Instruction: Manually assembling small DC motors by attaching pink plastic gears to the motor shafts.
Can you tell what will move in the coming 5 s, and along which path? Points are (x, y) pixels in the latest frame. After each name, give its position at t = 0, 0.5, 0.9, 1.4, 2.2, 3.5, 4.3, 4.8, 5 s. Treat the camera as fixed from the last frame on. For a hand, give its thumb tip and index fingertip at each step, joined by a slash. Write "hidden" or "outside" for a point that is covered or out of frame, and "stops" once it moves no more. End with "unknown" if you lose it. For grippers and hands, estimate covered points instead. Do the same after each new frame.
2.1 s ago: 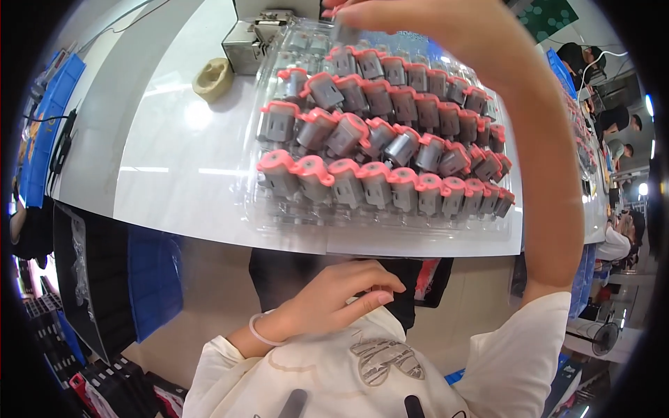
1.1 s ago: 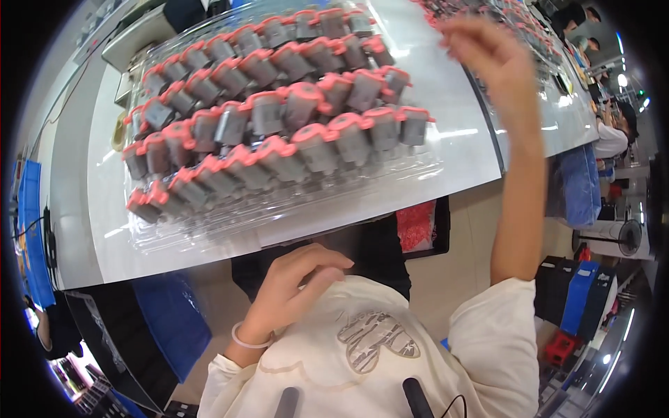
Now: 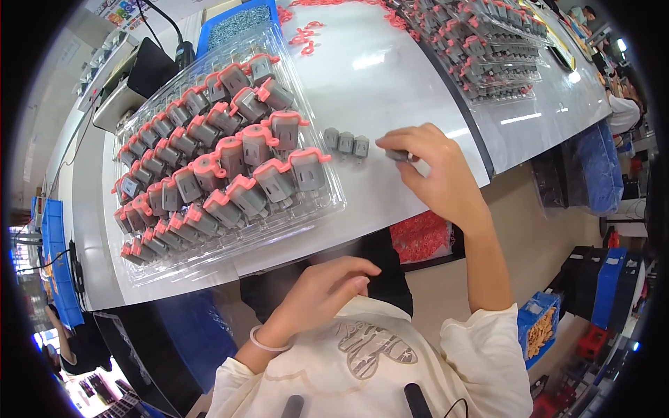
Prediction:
small grey DC motor: (397, 153) (337, 272) (335, 292) (335, 301) (346, 281) (360, 269) (345, 272) (344, 280) (343, 288)
pink plastic cap: hidden hidden hidden (352, 33) (403, 212) (378, 273) (347, 266) (348, 279) (352, 289)
left hand: (366, 282)/(373, 271) (344, 282)/(358, 265) (341, 305)/(350, 286) (339, 319)/(347, 292) (346, 296)/(348, 263) (357, 287)/(357, 252) (341, 285)/(348, 254) (349, 297)/(345, 265) (354, 306)/(347, 274)
right hand: (408, 170)/(385, 150) (400, 246)/(377, 225) (344, 27)/(321, 14) (371, 40)/(355, 29) (413, 214)/(407, 193) (396, 269)/(385, 263) (349, 285)/(343, 272) (356, 290)/(349, 270) (361, 288)/(350, 280)

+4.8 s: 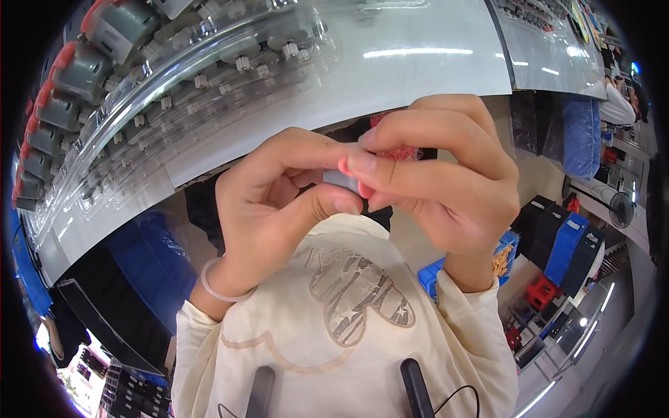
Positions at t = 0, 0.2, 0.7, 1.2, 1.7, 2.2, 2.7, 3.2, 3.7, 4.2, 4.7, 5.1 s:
small grey DC motor: (343, 180) (341, 194) (353, 191) (338, 188) hidden hidden hidden hidden hidden hidden hidden hidden
small grey DC motor: hidden hidden hidden hidden hidden hidden hidden hidden (419, 11) (434, 57) (389, 145) (383, 134)
pink plastic cap: (356, 177) (359, 195) (374, 194) (350, 191) (92, 95) hidden hidden hidden hidden hidden hidden hidden
left hand: (354, 209)/(350, 153) (361, 223)/(353, 169) (377, 237)/(364, 170) (354, 228)/(324, 106) (284, 243)/(282, 171) (244, 224)/(245, 187) (257, 211)/(265, 185) (345, 204)/(356, 190) (362, 183)/(376, 170) (375, 159)/(379, 128) (388, 151)/(392, 143) (379, 145)/(388, 139)
right hand: (367, 196)/(365, 160) (372, 193)/(362, 179) (372, 233)/(375, 189) (357, 229)/(362, 151) unknown

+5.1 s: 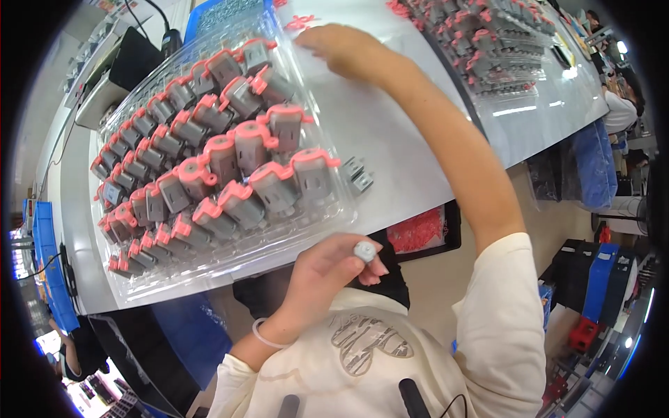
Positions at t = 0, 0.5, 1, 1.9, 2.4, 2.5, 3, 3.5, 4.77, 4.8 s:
small grey DC motor: (365, 252) (348, 260) (351, 255) (353, 275) (359, 285) (348, 279) (296, 152) (252, 32) (242, 36) (242, 36)
pink plastic cap: hidden (386, 59) (402, 197) (356, 274) (358, 287) (358, 278) (299, 139) (252, 21) (237, 27) (237, 27)
left hand: (361, 260)/(374, 249) (353, 273)/(364, 259) (352, 269)/(365, 251) (362, 284)/(361, 263) (364, 295)/(362, 270) (356, 293)/(355, 263) (330, 313)/(342, 277) (328, 296)/(336, 275) (333, 292)/(336, 282) (333, 291)/(336, 281)
right hand: (323, 57)/(302, 45) (401, 78)/(394, 70) (415, 216)/(416, 201) (362, 288)/(357, 272) (368, 312)/(365, 282) (356, 317)/(353, 274) (276, 59)/(255, 8) (273, 31)/(267, 9) (361, 175)/(355, 152) (363, 173)/(356, 152)

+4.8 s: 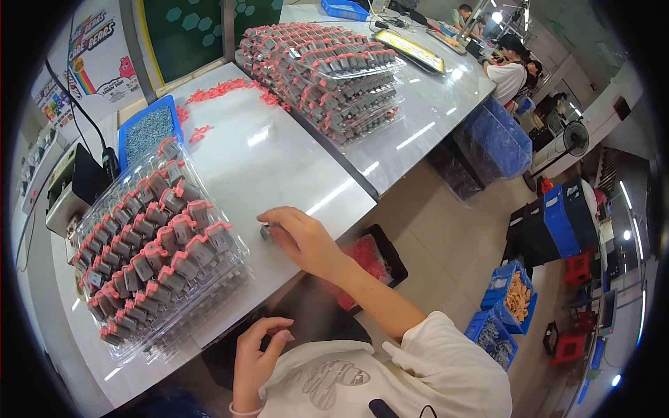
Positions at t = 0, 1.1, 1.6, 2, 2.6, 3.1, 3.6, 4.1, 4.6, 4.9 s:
small grey DC motor: hidden (284, 223) hidden hidden hidden (288, 330) (280, 338) (264, 346) (286, 354) (291, 365)
pink plastic cap: hidden hidden hidden hidden hidden hidden (194, 134) (213, 212) (284, 354) (286, 362)
left hand: (288, 333)/(288, 325) (289, 330)/(287, 315) (288, 337)/(287, 321) (288, 334)/(287, 318) (307, 333)/(293, 324) (308, 333)/(300, 325) (304, 347)/(295, 332) (274, 360)/(284, 339) (298, 364)/(281, 352) (301, 375)/(282, 362)
right hand: (276, 233)/(265, 218) (285, 233)/(276, 217) (286, 255)/(265, 248) (285, 274)/(269, 262) (281, 324)/(290, 298) (208, 150)/(198, 140) (209, 144)/(197, 135) (224, 158)/(227, 153) (281, 369)/(261, 349) (292, 385)/(273, 365)

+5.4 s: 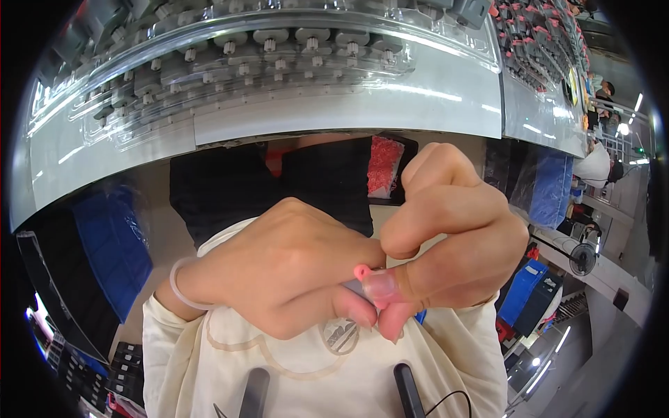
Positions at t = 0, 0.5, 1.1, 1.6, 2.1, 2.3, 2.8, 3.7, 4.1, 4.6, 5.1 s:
small grey DC motor: (358, 288) (357, 219) hidden hidden hidden hidden hidden hidden hidden hidden hidden
small grey DC motor: hidden hidden hidden hidden (420, 78) (414, 155) (341, 190) (319, 189) (344, 176) (350, 190) (350, 190)
pink plastic cap: (371, 284) (378, 211) hidden hidden hidden hidden hidden hidden hidden hidden hidden
pink plastic cap: hidden hidden hidden hidden hidden hidden hidden outside (374, 174) (370, 189) (370, 207)
left hand: (373, 321)/(359, 283) (372, 282)/(373, 214) (368, 222)/(373, 184) (335, 212)/(340, 186) (368, 202)/(371, 180) (381, 187)/(391, 155) (351, 204)/(366, 181) (322, 215)/(323, 157) (338, 202)/(339, 146) (351, 221)/(354, 163) (345, 207)/(352, 160)
right hand: (386, 337)/(382, 296) (388, 274)/(375, 195) unknown

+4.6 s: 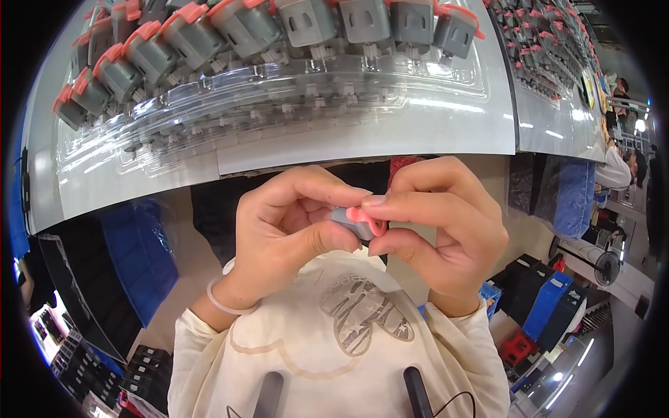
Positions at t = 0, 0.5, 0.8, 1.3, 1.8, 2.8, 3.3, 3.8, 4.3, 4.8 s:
small grey DC motor: (351, 220) (352, 219) (352, 220) (352, 233) (367, 241) outside outside outside hidden (93, 248)
pink plastic cap: (369, 219) (368, 236) (371, 223) (374, 235) (388, 244) outside outside outside hidden (89, 217)
left hand: (352, 249)/(356, 195) (346, 236)/(356, 190) (351, 239)/(354, 193) (361, 249)/(327, 208) (370, 266)/(353, 197) unknown
right hand: (369, 238)/(378, 208) (382, 224)/(381, 215) (364, 248)/(379, 223) (367, 245)/(367, 225) (380, 283)/(390, 234) outside outside outside unknown

